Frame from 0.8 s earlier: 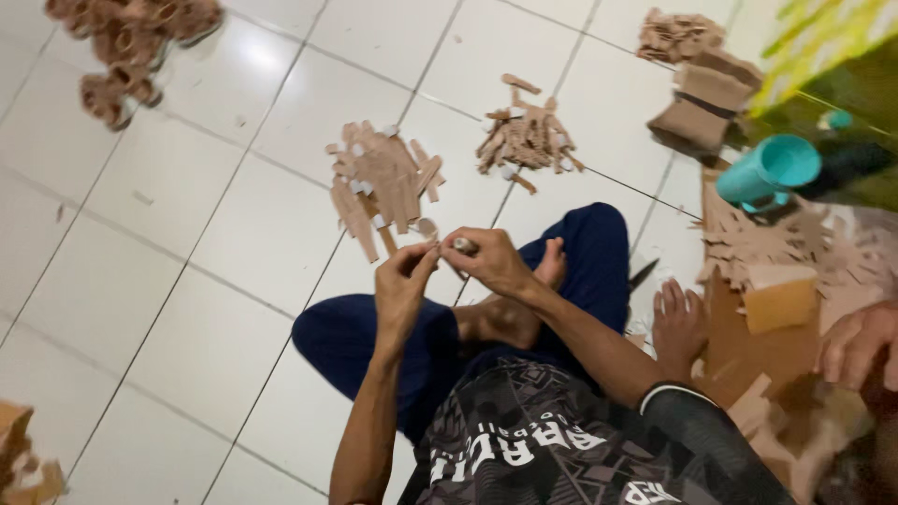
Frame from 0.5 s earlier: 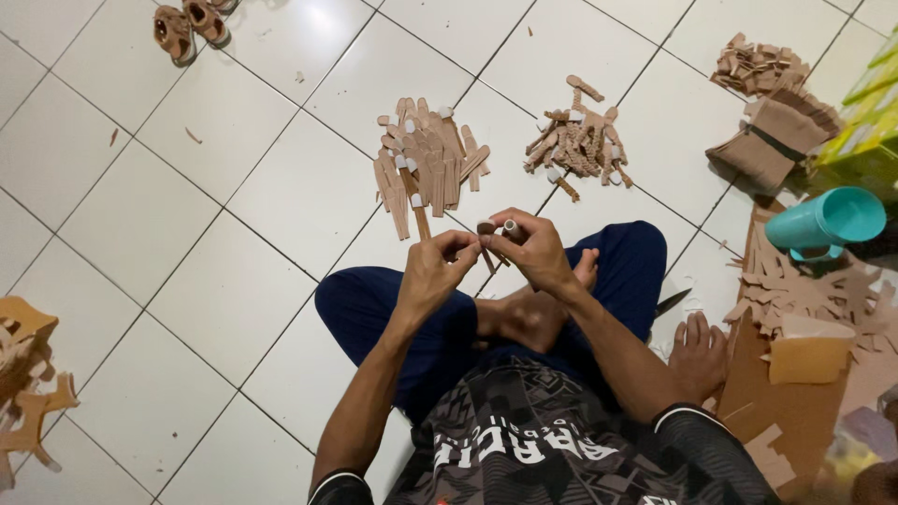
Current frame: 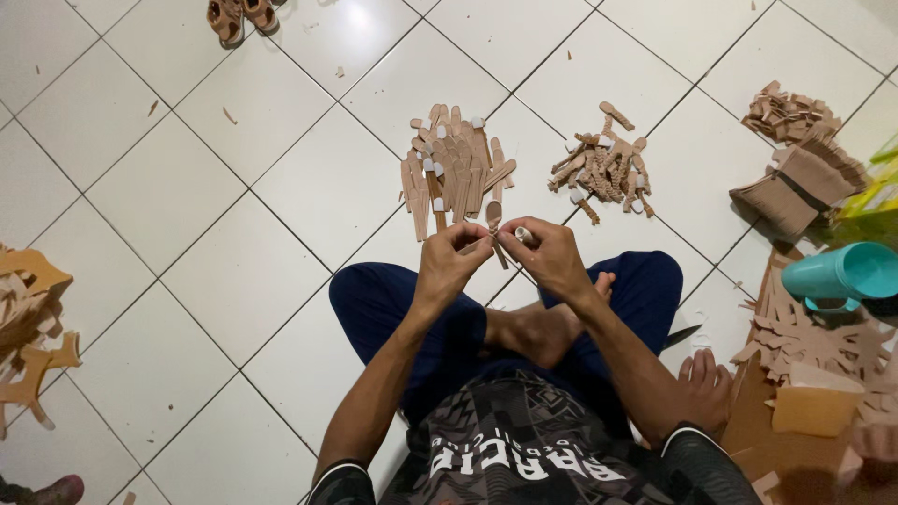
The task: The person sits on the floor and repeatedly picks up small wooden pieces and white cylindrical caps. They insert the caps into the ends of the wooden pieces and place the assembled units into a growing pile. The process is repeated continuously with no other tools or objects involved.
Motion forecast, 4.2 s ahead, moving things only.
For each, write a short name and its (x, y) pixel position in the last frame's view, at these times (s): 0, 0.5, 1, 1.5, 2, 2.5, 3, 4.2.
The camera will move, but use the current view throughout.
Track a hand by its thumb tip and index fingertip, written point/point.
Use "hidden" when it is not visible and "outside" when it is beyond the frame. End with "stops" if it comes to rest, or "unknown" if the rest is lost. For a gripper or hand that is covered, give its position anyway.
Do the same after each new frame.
tan braided strap with rounded end: (495, 233) (500, 217) (511, 224) (496, 211) (503, 213) (507, 232) (511, 243) (515, 235)
small cylindrical tool with white tip: (523, 234) (534, 220) (539, 210) (520, 223) (536, 221) (533, 237) (537, 245) (550, 241)
left hand: (492, 241)/(491, 239) (501, 224)/(501, 220) (503, 230)/(506, 227) (490, 220)/(494, 217) (498, 222)/(499, 219) (502, 241)/(506, 242) (506, 253)/(504, 247) (511, 244)/(510, 241)
right hand: (504, 238)/(504, 234) (511, 218)/(505, 221) (513, 203)/(506, 206) (508, 219)/(507, 211) (514, 224)/(514, 219) (511, 238)/(518, 228) (520, 251)/(517, 252) (524, 246)/(519, 243)

